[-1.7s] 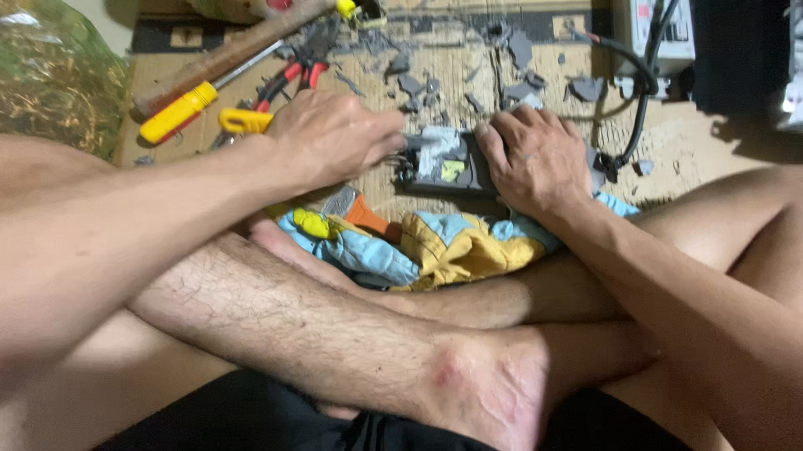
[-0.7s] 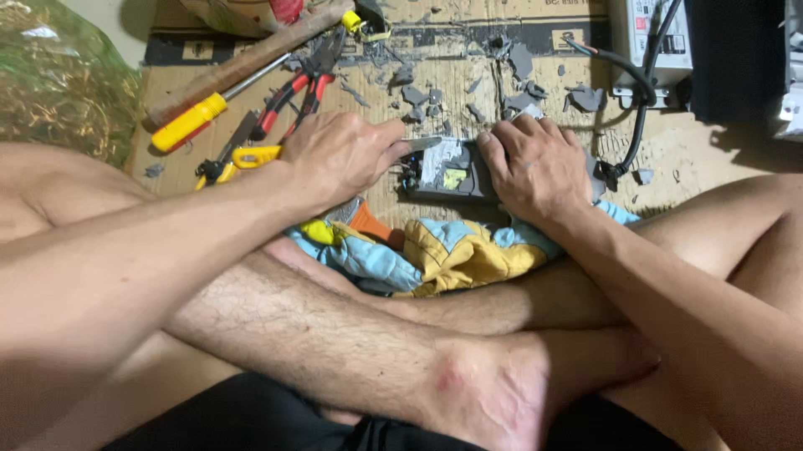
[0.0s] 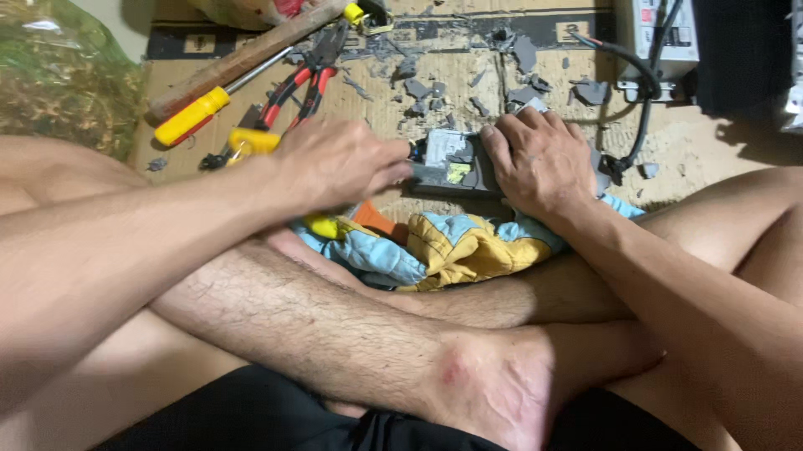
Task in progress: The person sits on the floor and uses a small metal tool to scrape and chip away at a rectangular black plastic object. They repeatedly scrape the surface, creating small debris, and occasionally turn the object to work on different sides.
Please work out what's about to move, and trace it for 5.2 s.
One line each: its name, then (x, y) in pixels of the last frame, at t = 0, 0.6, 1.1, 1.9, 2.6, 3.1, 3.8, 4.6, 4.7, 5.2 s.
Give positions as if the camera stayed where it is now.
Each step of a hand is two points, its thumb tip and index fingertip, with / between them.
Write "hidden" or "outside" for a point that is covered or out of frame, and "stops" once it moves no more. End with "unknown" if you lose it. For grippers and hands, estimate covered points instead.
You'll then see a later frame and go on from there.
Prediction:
yellow-handled knife: (336, 157) (338, 156) (335, 144) (344, 160) (264, 125) stops
orange-handled paintbrush: (369, 217) (369, 217) (369, 217) (369, 217) (370, 225) (357, 216) (393, 60) (415, 84) (375, 32) (326, 105)
blue and yellow cloth: (445, 247) (445, 247) (445, 247) (445, 247) (445, 247) (455, 232) (429, 262) (438, 259) stops
left hand: (402, 157)/(390, 164) (392, 150)/(394, 157) (399, 154)/(397, 159) (399, 173)/(391, 171) (352, 231)/(370, 212) (366, 198)/(388, 170) (411, 69)/(402, 86) (425, 71)/(420, 70) (401, 45)/(401, 50) (366, 137)/(346, 114)
right hand: (487, 129)/(501, 141) (487, 124)/(501, 139) (487, 127)/(501, 138) (489, 131)/(501, 142) (487, 126)/(498, 141) (486, 121)/(497, 139) (403, 253)/(423, 241) (470, 194)/(516, 123) (468, 193)/(514, 123) (465, 186)/(508, 122)

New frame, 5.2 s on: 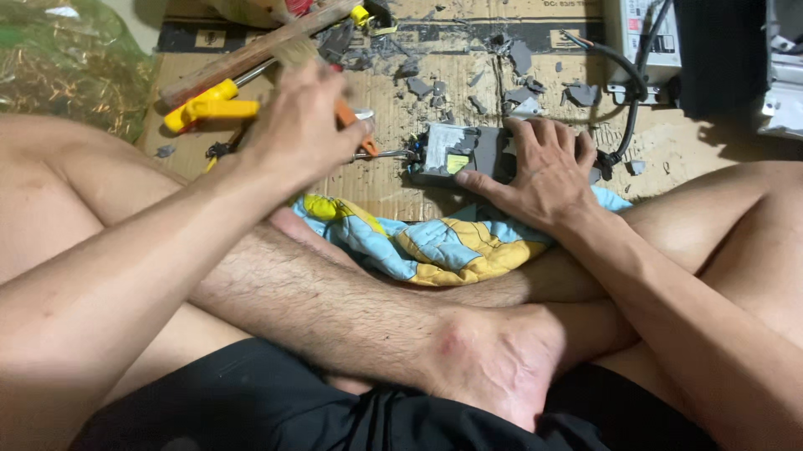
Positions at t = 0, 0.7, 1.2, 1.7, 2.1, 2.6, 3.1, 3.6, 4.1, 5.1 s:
dark gray rectangular block with cable: (504, 154) (505, 158) (491, 120) (490, 128) (491, 138) (490, 123) (470, 97) (450, 147) (450, 152) (437, 134)
small amber-handled screwdriver: (366, 155) (366, 155) (366, 155) (366, 155) (366, 155) (342, 156) (305, 110) hidden hidden outside
left hand: (370, 130)/(351, 108) (342, 164)/(336, 152) (350, 162)/(352, 145) (317, 152)/(306, 116) (289, 140)/(295, 135) (324, 183)/(320, 174) (322, 144)/(318, 160) (408, 137)/(419, 148) (426, 122)/(420, 128) (410, 93)/(423, 114)
right hand: (463, 177)/(504, 120) (439, 188)/(449, 162) (473, 121)/(481, 106) (471, 146)/(520, 129) (472, 153)/(502, 146) (472, 128)/(502, 131) (463, 78)/(497, 106) (418, 146)/(453, 133) (419, 126)/(452, 125) (409, 131)/(433, 110)

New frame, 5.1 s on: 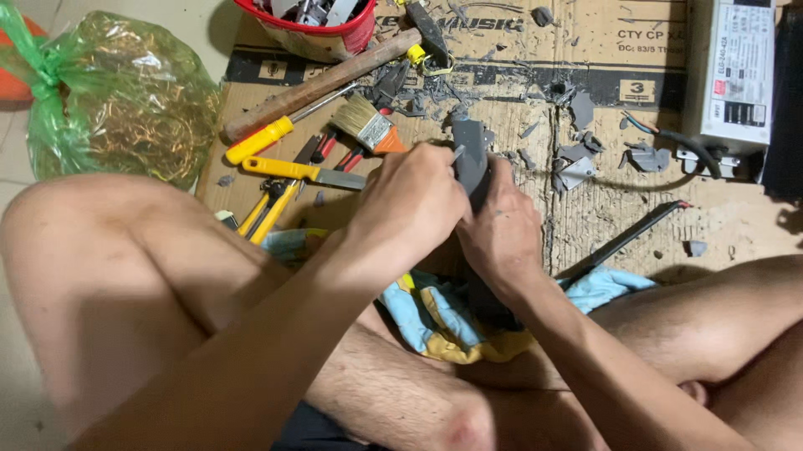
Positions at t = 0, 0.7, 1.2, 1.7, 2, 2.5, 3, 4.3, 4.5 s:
dark gray rectangular block with cable: (478, 207) (479, 223) (481, 217) (474, 216) (475, 214) (475, 214) (465, 212) (476, 204) (478, 204)
small amber-handled screwdriver: (442, 163) hidden hidden (433, 174) (444, 168) (440, 168) (428, 168) (426, 104) (433, 99)
left hand: (453, 183)/(466, 191) (459, 153)/(473, 156) (465, 136)/(479, 143) (443, 178)/(460, 168) (443, 178)/(467, 165) (438, 177)/(465, 169) (424, 175)/(450, 164) (436, 94)/(428, 113) (429, 85)/(436, 107)
right hand: (452, 193)/(479, 168) (475, 187)/(487, 182) (470, 181)/(495, 171) (455, 118)/(466, 116) (469, 106)/(476, 112) (472, 105)/(478, 116) (469, 113)/(473, 118) (457, 153)/(491, 157) (459, 152)/(489, 162)

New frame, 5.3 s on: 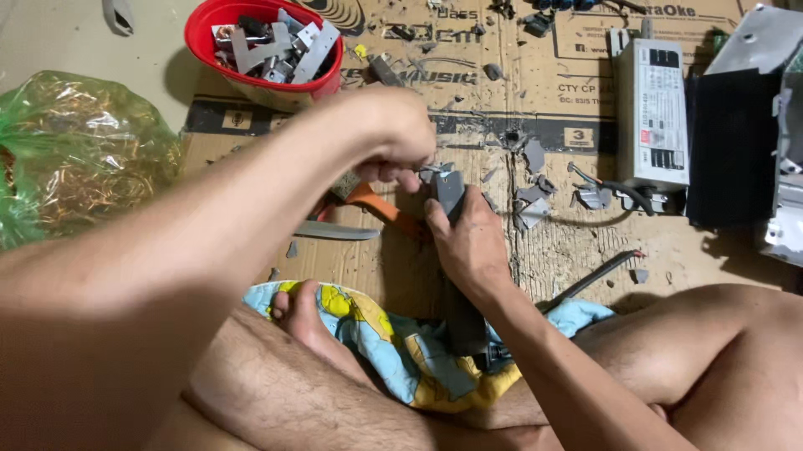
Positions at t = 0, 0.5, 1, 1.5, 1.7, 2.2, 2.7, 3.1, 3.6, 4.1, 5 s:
dark gray rectangular block with cable: (455, 257) (454, 264) (456, 265) (453, 274) (445, 274) (450, 271) (453, 263) (459, 259) (456, 268) (456, 265) (450, 256)
small amber-handled screwdriver: (414, 167) hidden hidden hidden (416, 165) (413, 216) (432, 201) (443, 209) (443, 212) (445, 209) (405, 194)
left hand: (409, 159)/(410, 138) (424, 163)/(423, 181) (425, 172)/(421, 181) (432, 192)/(444, 189) (410, 172)/(422, 172) (411, 233)/(424, 222) (428, 239)/(437, 230) (439, 250)/(446, 224) (438, 247)/(447, 215) (437, 248)/(450, 213) (409, 221)/(412, 220)
right hand: (433, 201)/(457, 203) (431, 208)/(452, 203) (437, 205)/(455, 204) (442, 185)/(456, 182) (437, 167)/(452, 158) (464, 152)/(475, 162) (428, 239)/(461, 223) (443, 246)/(464, 226) (444, 240)/(464, 226) (446, 233)/(466, 227) (436, 234)/(464, 228)

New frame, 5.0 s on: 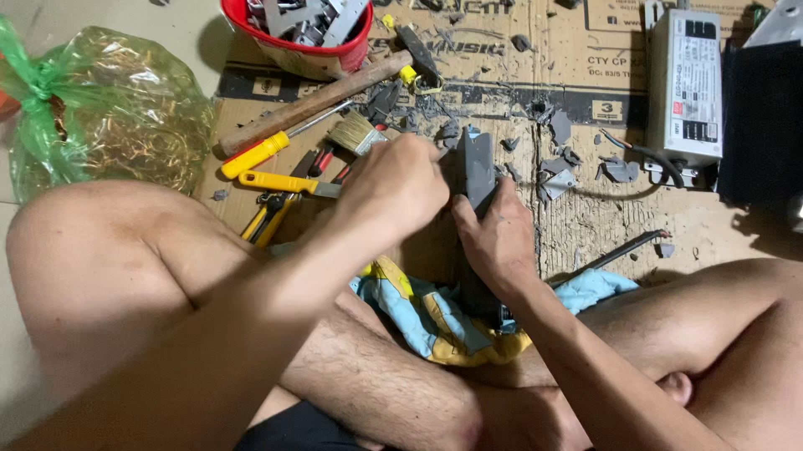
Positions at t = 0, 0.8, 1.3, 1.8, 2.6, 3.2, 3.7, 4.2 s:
small amber-handled screwdriver: (439, 154) (468, 177) (472, 164) (475, 151) (481, 154) (479, 151) (477, 148) (463, 182)
left hand: (443, 179)/(444, 183) (462, 213)/(475, 188) (468, 154)/(474, 142) (468, 171)/(484, 182) (475, 177)/(481, 185) (486, 180)/(490, 200) (473, 149)/(477, 153) (460, 192)/(468, 180)
right hand: (465, 204)/(492, 201) (471, 208)/(494, 196) (463, 210)/(492, 197) (462, 207)/(490, 197) (468, 208)/(492, 198) (477, 218)/(490, 203) (469, 191)/(501, 174) (498, 130)/(504, 140)

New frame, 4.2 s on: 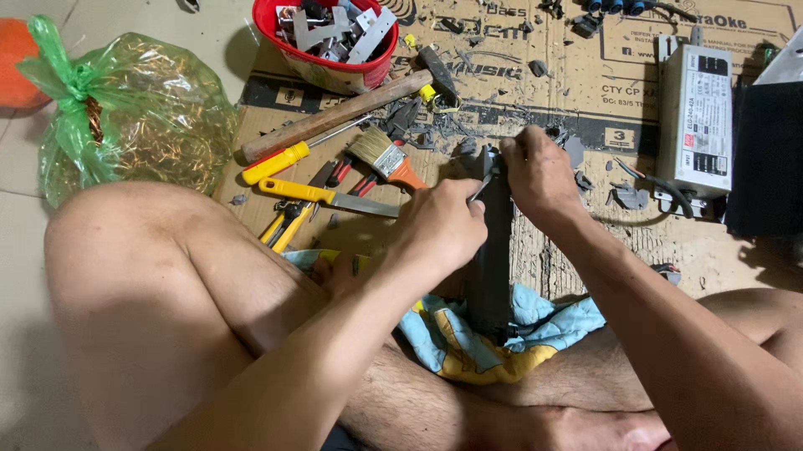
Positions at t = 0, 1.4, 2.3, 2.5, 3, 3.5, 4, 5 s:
dark gray rectangular block with cable: (492, 244) (492, 250) (497, 244) (491, 247) (492, 242) (494, 240) (487, 240) (499, 226)
small amber-handled screwdriver: (476, 194) hidden hidden (489, 166) (483, 187) (485, 177) (466, 181) (430, 188)
left hand: (474, 203)/(480, 192) (494, 215)/(495, 208) (509, 177)/(494, 177) (487, 166)/(500, 165) (475, 202)/(481, 200) (475, 195)/(472, 191) (484, 179)/(471, 179) (424, 221)/(434, 224)
right hand: (509, 143)/(514, 153) (480, 232)/(501, 198) (472, 210)/(501, 201) (488, 176)/(505, 181) (543, 164)/(538, 175) (473, 220)/(497, 213) (476, 218)/(498, 208) (446, 219)/(484, 215)

